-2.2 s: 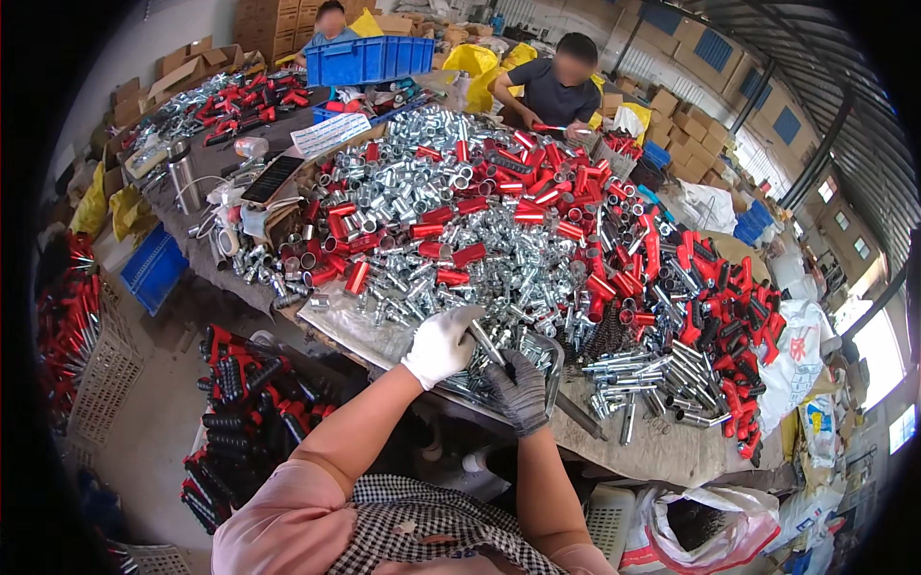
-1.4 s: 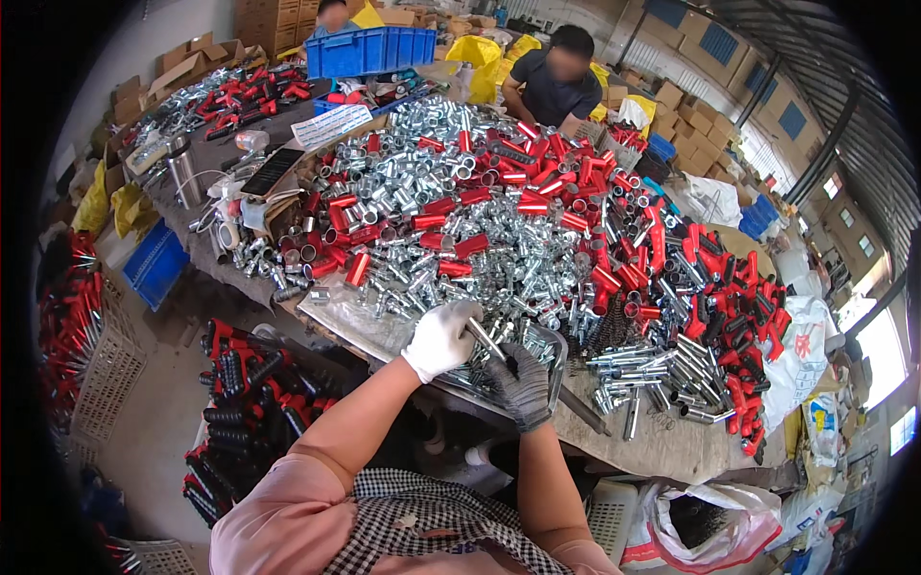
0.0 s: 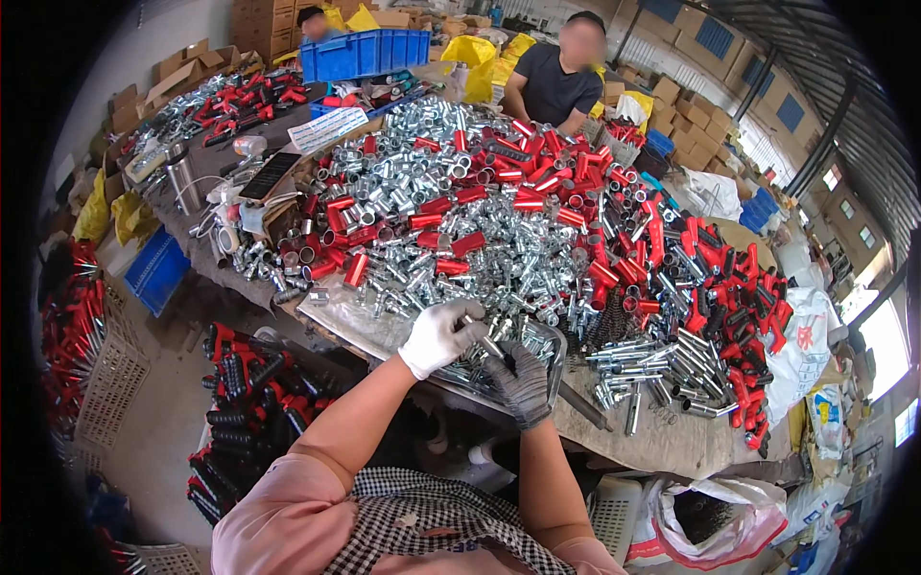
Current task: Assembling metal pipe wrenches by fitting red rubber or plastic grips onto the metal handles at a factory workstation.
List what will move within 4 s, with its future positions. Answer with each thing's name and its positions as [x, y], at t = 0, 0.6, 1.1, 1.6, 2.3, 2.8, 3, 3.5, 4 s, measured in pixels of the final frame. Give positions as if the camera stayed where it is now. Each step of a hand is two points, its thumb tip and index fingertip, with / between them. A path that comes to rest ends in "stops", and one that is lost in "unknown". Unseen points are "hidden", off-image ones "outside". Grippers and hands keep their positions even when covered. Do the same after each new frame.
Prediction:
slim silver metal shaft assembly: [489, 345] [490, 342] [557, 333] [569, 343] [567, 346] [560, 340] [559, 338] [556, 335] [553, 331]
left hand: [483, 327]/[477, 315] [481, 325]/[480, 302] [494, 350]/[496, 326] [511, 370]/[513, 357] [509, 367]/[513, 358] [510, 377]/[512, 364] stops
right hand: [487, 360]/[498, 348] [490, 361]/[501, 348] [532, 348]/[531, 336] [559, 345]/[551, 333] [556, 343]/[550, 329] [543, 343]/[545, 332] [546, 345]/[546, 337] [542, 346]/[540, 336] [539, 343]/[529, 334]

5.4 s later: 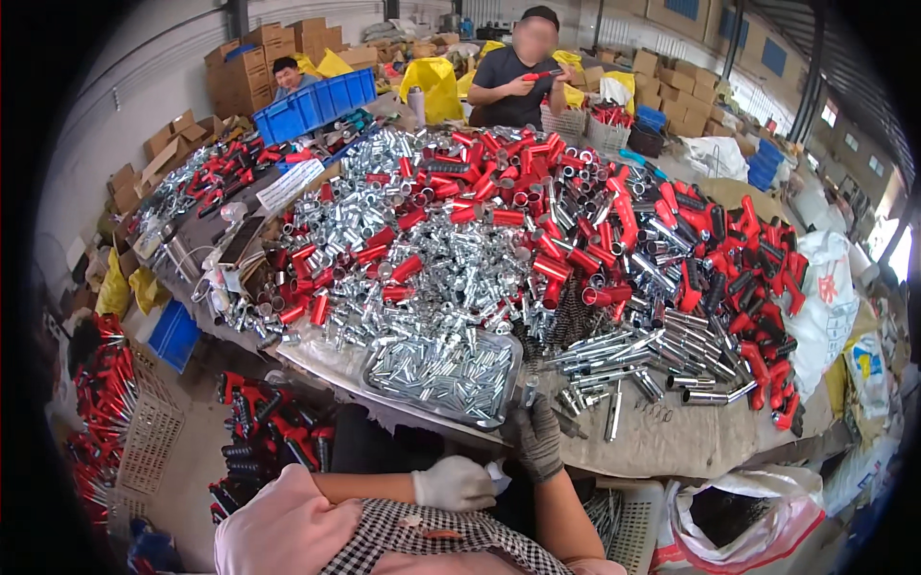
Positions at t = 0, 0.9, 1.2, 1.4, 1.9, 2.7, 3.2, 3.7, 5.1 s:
slim silver metal shaft assembly: [530, 398] [546, 396] [551, 395] [555, 395] [543, 373] [460, 407] [552, 372] [524, 379] hidden
left hand: [488, 500]/[489, 490] [484, 444]/[478, 445] [486, 450]/[482, 450] [470, 470]/[467, 467] [465, 484]/[466, 480] [418, 409]/[426, 397] [436, 397]/[439, 388] [439, 404]/[439, 398] [541, 466]/[584, 372]
right hand: [517, 412]/[516, 406] [539, 431]/[517, 416] [529, 423]/[531, 414] [536, 407]/[537, 402] [533, 396]/[536, 389] [452, 437]/[454, 418] [542, 396]/[558, 377] [515, 401]/[524, 384] [524, 398]/[531, 386]

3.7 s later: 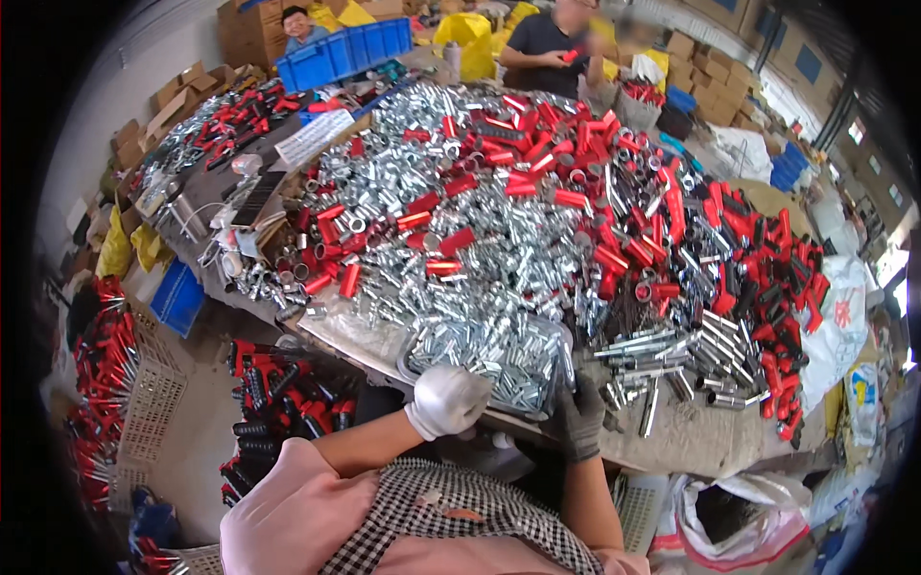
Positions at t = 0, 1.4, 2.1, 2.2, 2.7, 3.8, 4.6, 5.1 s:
slim silver metal shaft assembly: [567, 371] hidden hidden hidden [576, 371] [579, 395] [572, 381] [597, 392]
left hand: [486, 395]/[487, 389] [652, 497]/[699, 413] [605, 486]/[635, 434] [612, 468]/[640, 418] [485, 226]/[478, 229] [451, 128]/[442, 126] [491, 220]/[490, 211] [478, 247]/[474, 226]
right hand: [557, 392]/[566, 376] [566, 391]/[572, 378] [548, 395]/[569, 378] [555, 394]/[574, 380] [560, 408]/[570, 397] [554, 422]/[558, 412] [560, 402]/[568, 391] [581, 406]/[582, 388]

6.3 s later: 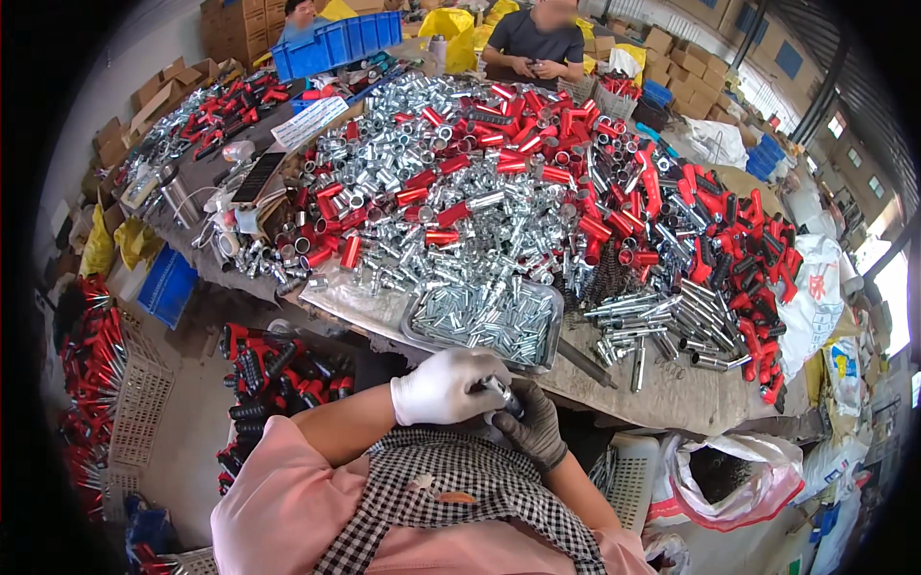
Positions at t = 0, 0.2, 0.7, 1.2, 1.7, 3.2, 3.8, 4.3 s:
slim silver metal shaft assembly: [505, 397] [495, 376] [510, 375] [561, 374] [578, 338] [559, 290] [536, 295] [564, 293]
left hand: [499, 398]/[503, 382] [492, 373]/[484, 359] [500, 359]/[507, 350] [538, 234]/[535, 215] [519, 233]/[528, 214] [482, 290]/[491, 277] [476, 284]/[477, 274] [457, 280]/[460, 272]
right hand: [496, 418]/[501, 381] [505, 411]/[504, 380] [521, 414]/[522, 380] [571, 402]/[560, 386] [574, 364]/[565, 364] [544, 314]/[558, 299] [528, 321]/[539, 305] [563, 321]/[569, 307]

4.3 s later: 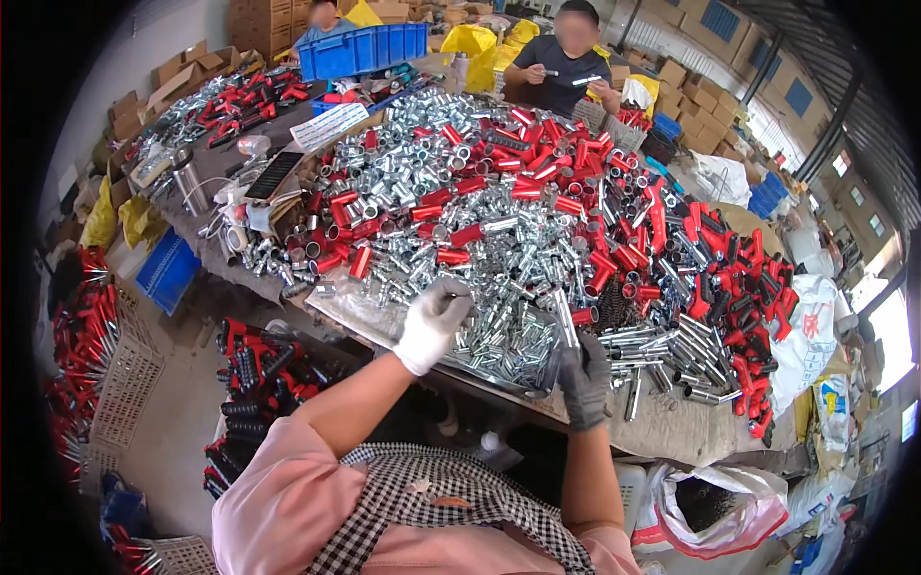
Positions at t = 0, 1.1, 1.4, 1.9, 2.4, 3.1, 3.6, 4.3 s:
slim silver metal shaft assembly: [567, 322] [496, 439] [504, 432] [499, 432] [560, 386] [570, 380] [555, 374] [563, 376]
left hand: [464, 302]/[467, 294] [475, 447]/[485, 425] [481, 442]/[489, 421] [479, 436]/[472, 419] [526, 398]/[539, 364] [583, 377]/[586, 368] [675, 362]/[675, 347] [693, 333]/[692, 324]
right hand: [564, 350]/[570, 336] [488, 459]/[497, 407] [488, 449]/[493, 400] [474, 448]/[489, 400] [560, 409]/[565, 392] [561, 383]/[563, 371] [553, 387]/[558, 369] [552, 393]/[565, 369]

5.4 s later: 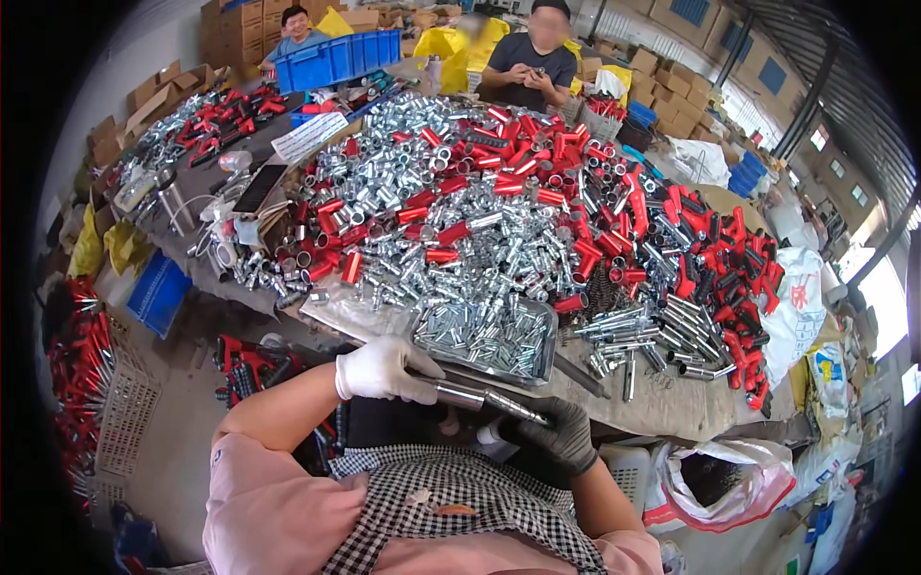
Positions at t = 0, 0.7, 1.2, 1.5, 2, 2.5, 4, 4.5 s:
slim silver metal shaft assembly: [512, 408] [491, 424] [510, 429] [500, 434] [509, 418] [521, 408] [514, 413] [498, 429]
wide chrome outer tube: [453, 392] [461, 440] [474, 412] [479, 426] [491, 408] [503, 397] [478, 395] [490, 421]
left hand: [429, 399]/[437, 382] [438, 432]/[442, 423] [471, 382]/[464, 400] [487, 386]/[477, 417] [449, 329]/[443, 314] [441, 326]/[447, 318] [460, 350]/[460, 358] [491, 378]/[487, 384]
right hand: [523, 424]/[523, 407] [506, 445]/[509, 426] [517, 451]/[520, 430] [494, 464]/[502, 402] [504, 436]/[503, 415] [514, 423]/[510, 398] [513, 435]/[514, 404] [474, 450]/[482, 419]

